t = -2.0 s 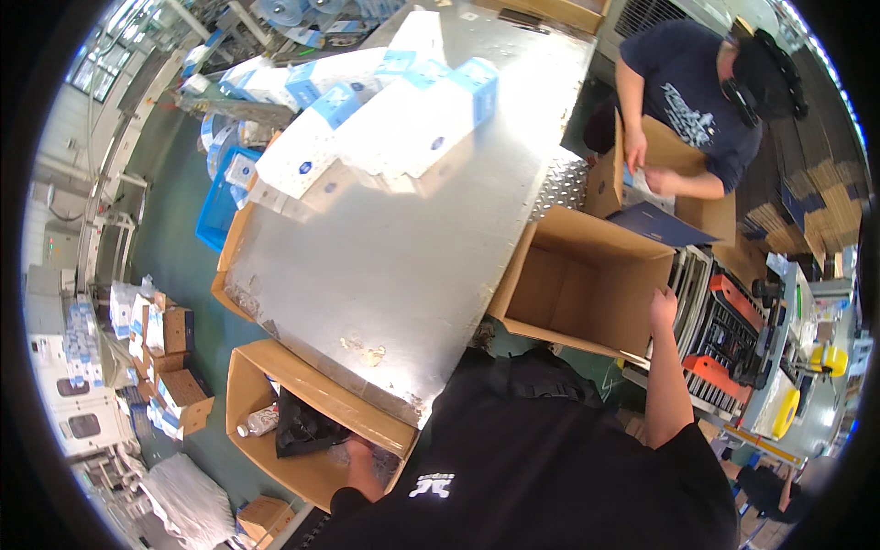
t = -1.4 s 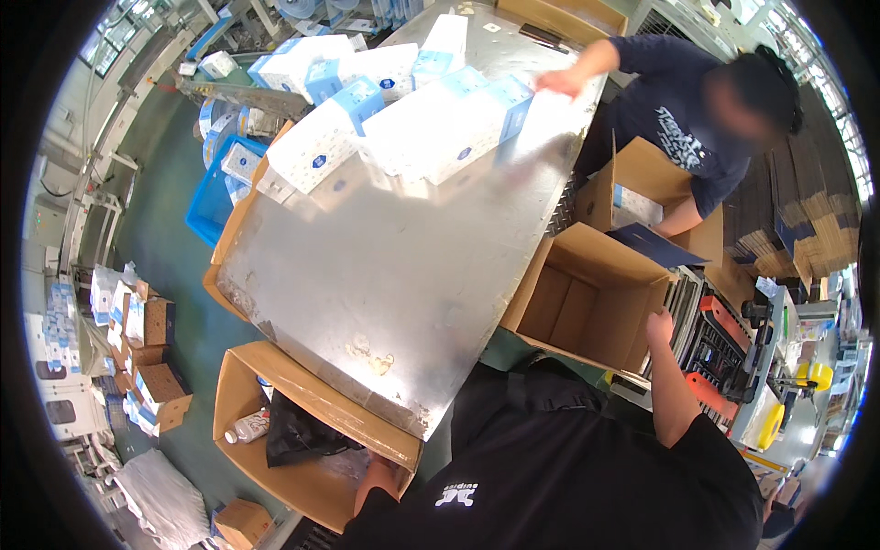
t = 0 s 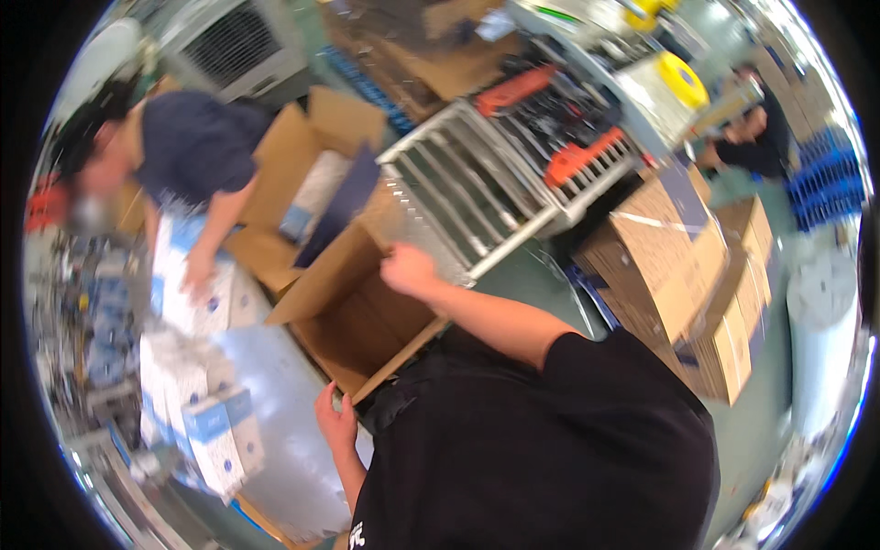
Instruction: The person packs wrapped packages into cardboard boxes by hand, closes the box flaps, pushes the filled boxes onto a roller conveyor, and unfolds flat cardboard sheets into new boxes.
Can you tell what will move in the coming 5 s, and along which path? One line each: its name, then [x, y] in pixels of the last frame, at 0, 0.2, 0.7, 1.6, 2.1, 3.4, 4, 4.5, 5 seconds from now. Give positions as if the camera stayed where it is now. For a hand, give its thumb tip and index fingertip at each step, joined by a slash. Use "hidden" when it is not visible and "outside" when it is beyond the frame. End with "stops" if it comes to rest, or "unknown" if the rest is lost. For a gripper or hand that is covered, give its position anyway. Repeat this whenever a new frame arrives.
open brown cardboard box with navy flaps: [360, 313] [384, 330] [383, 348] stops
white and blue wrapped tissue pack: [213, 443] [213, 443] [235, 453] [234, 420] [232, 369] [371, 369] [371, 369] [371, 369] hidden
white and blue wrapped tissue pack: [224, 404] [224, 404] [224, 404] [274, 368] [331, 241] [420, 305] hidden hidden hidden
white and blue wrapped tissue pack: hidden hidden [198, 418] [198, 418] [198, 418] [233, 378] [305, 373] [432, 298] [380, 324]
white and blue wrapped tissue pack: hidden hidden hidden hidden hidden [169, 438] [169, 438] [169, 438] [209, 449]
left hand: [349, 399]/[336, 386] [336, 423]/[318, 414] [248, 439]/[220, 434] [222, 420]/[221, 416] [235, 408]/[234, 378] [226, 399]/[227, 398] [354, 396]/[356, 386] [426, 410]/[422, 397] [228, 434]/[214, 453]
right hand: [392, 264]/[396, 257] [424, 270]/[420, 247] [371, 326]/[354, 316] [309, 370]/[285, 309] [409, 266]/[396, 199] [393, 326]/[382, 312] [346, 361]/[298, 309] [440, 326]/[410, 317] [350, 340]/[347, 338]

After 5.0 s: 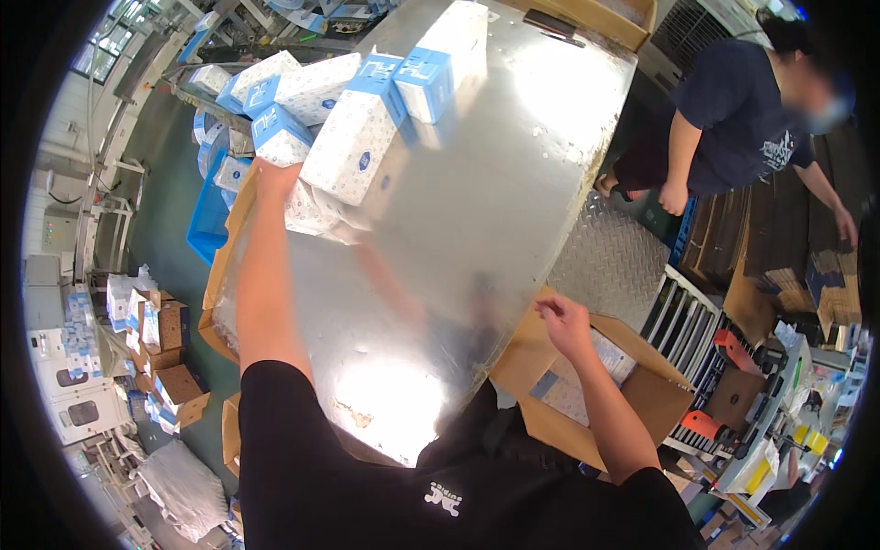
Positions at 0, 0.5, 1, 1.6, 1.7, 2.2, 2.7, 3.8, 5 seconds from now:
white and blue wrapped tissue pack: [355, 126] [444, 146] [482, 193] [624, 210] [674, 270] [639, 391] [651, 423] [602, 374] [655, 406]
white and blue wrapped tissue pack: [285, 148] [393, 203] [405, 210] [514, 153] [563, 167] [640, 293] [640, 311] [640, 311] [572, 330]
white and blue wrapped tissue pack: [316, 87] [316, 87] [342, 189] [440, 118] [476, 151] [704, 291] [666, 321] [681, 331] [790, 412]
left hand: [310, 159]/[267, 146] [359, 165]/[347, 126] [339, 238]/[335, 201] [388, 212]/[389, 176] [404, 209]/[405, 169] [547, 218]/[599, 179] [556, 292]/[562, 262] [572, 283]/[578, 230] [681, 377]/[728, 211]
right hand: [548, 308]/[543, 301] [465, 202]/[479, 153] [487, 263]/[542, 215] [523, 288]/[544, 247] [543, 319]/[569, 277] [552, 392]/[571, 376] [601, 426]/[661, 401] [590, 389]/[608, 362] [584, 377]/[602, 324]

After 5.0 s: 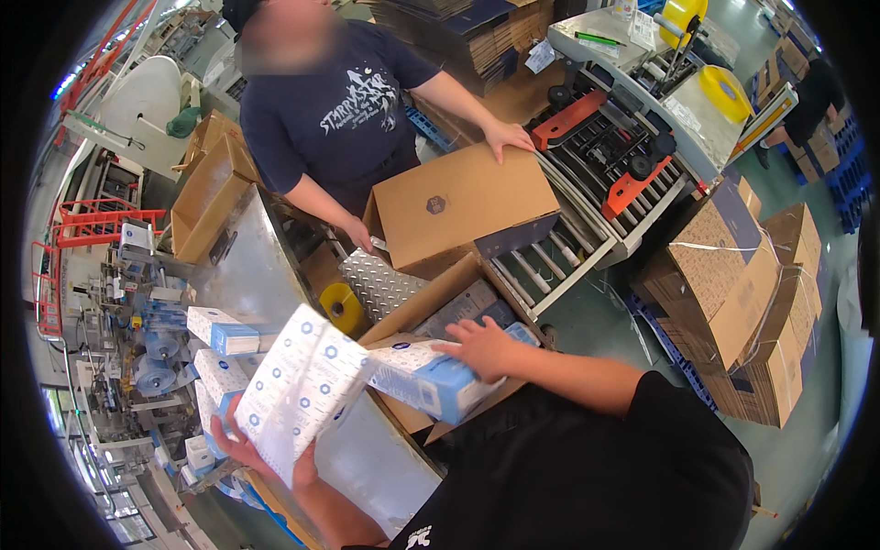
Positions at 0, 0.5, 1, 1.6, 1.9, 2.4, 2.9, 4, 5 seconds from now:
open brown cardboard box with navy flaps: [454, 337] [454, 337] [454, 337] [454, 337] [454, 337] [488, 301] [492, 283] [500, 321] [494, 309]
white and blue wrapped tissue pack: [426, 378] [432, 388] [434, 379] [474, 393] [474, 374] [489, 333] [498, 313] hidden hidden
white and blue wrapped tissue pack: [300, 389] [372, 325] [339, 357] [452, 332] [448, 321] [483, 264] [483, 264] hidden hidden
left hand: [318, 427]/[210, 411] [359, 394]/[282, 349] [332, 410]/[245, 391] [426, 387]/[380, 344] [460, 364]/[465, 332] [391, 358]/[403, 357] [454, 330]/[455, 307] [499, 342]/[491, 305] [439, 335]/[416, 333]
right hand: [485, 376]/[438, 346] [461, 367]/[440, 348] [442, 395]/[426, 355] [460, 359]/[441, 344] [498, 364]/[482, 356] [519, 311]/[509, 275] [526, 346]/[505, 318] [540, 305]/[567, 269] [523, 250]/[526, 254]

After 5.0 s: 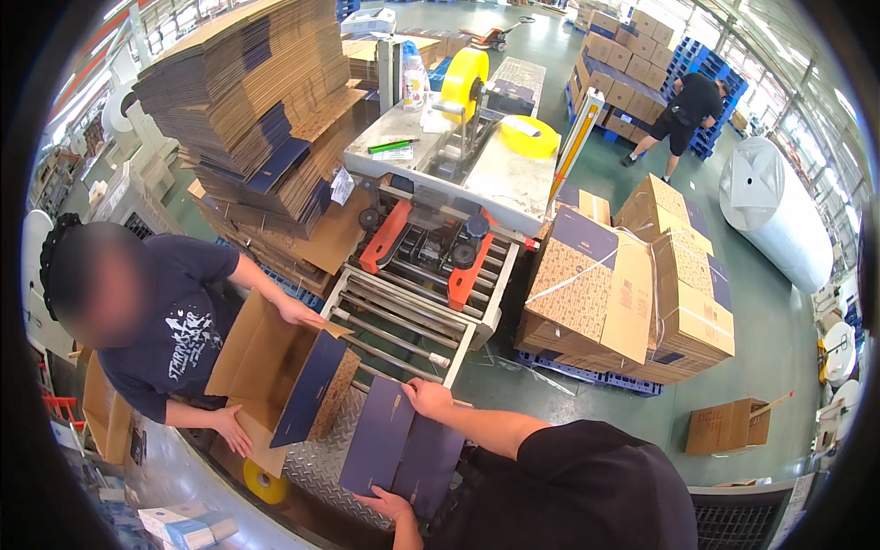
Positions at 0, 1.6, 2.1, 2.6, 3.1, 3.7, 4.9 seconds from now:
open brown cardboard box with navy flaps: [406, 447] [401, 361] [383, 270] [358, 239] hidden hidden hidden
flat folded brown and navy carton: [591, 286] [591, 286] [591, 286] [583, 267] [587, 284] [610, 269] [680, 284]
left hand: [371, 488]/[350, 493] [383, 407]/[372, 426] [354, 288]/[337, 302] [410, 465]/[392, 450] [427, 455]/[415, 440] [412, 512]/[395, 498] [457, 481]/[441, 467]
right hand: [404, 386]/[410, 386] [372, 359]/[367, 327] [412, 297]/[409, 272] [576, 353]/[587, 338] [591, 360]/[591, 340] [633, 326]/[630, 320] [770, 274]/[767, 264]

